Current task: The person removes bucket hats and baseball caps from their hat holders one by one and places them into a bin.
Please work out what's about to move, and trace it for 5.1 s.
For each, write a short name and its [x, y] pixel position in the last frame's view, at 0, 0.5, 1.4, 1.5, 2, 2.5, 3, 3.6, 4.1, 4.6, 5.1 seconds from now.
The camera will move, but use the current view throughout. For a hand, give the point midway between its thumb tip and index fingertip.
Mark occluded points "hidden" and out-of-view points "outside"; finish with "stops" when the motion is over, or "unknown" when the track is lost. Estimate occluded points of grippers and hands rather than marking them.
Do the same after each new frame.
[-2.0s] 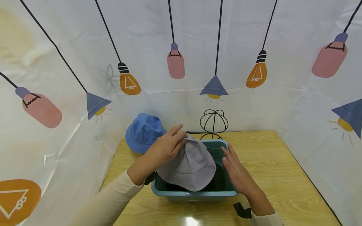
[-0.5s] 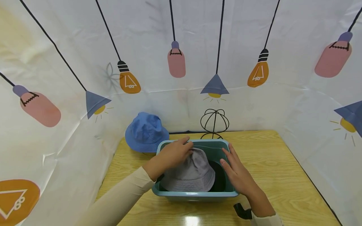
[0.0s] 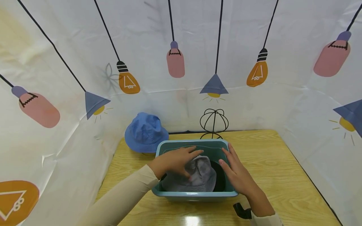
left hand: [198, 167] [202, 172] [202, 179] [203, 180] [202, 181] [202, 181] [205, 171] [192, 153] [180, 141] [173, 136] [166, 130]

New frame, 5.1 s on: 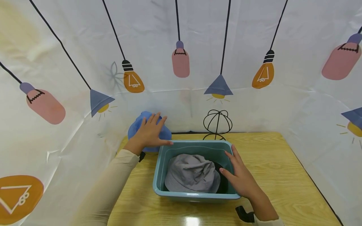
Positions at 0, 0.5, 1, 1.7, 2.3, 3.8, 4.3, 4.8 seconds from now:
left hand: [169, 130] [162, 126] [157, 121] [157, 123] [157, 124] [152, 123] [152, 123] [150, 127]

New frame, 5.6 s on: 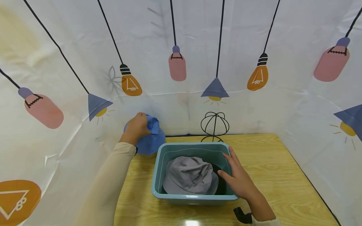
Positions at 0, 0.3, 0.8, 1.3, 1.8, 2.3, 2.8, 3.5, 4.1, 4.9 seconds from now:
blue bucket hat: [148, 135] [148, 135] [149, 136] [149, 135] [146, 127] [146, 122] [150, 122] [159, 124] [168, 134] [179, 150]
left hand: [146, 125] [148, 126] [143, 120] [141, 116] [136, 106] [134, 99] [136, 96] [145, 99] [156, 109] [172, 124]

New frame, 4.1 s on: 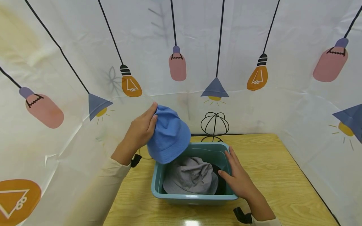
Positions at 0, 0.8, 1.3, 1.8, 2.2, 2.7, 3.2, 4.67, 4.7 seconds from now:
blue bucket hat: [168, 134] [180, 150] [187, 158] [191, 166] [191, 167] [191, 174] stops
left hand: [156, 109] [172, 124] [182, 131] [191, 140] [190, 140] [191, 142] [190, 142] [196, 149] [197, 149]

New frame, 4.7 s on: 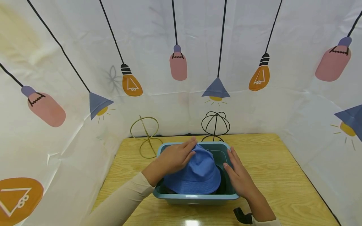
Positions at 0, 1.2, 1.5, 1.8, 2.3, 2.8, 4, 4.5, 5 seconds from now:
blue bucket hat: [193, 171] [195, 174] [195, 175] [195, 175] [196, 175] [195, 176] stops
left hand: [197, 148] [208, 172] unknown

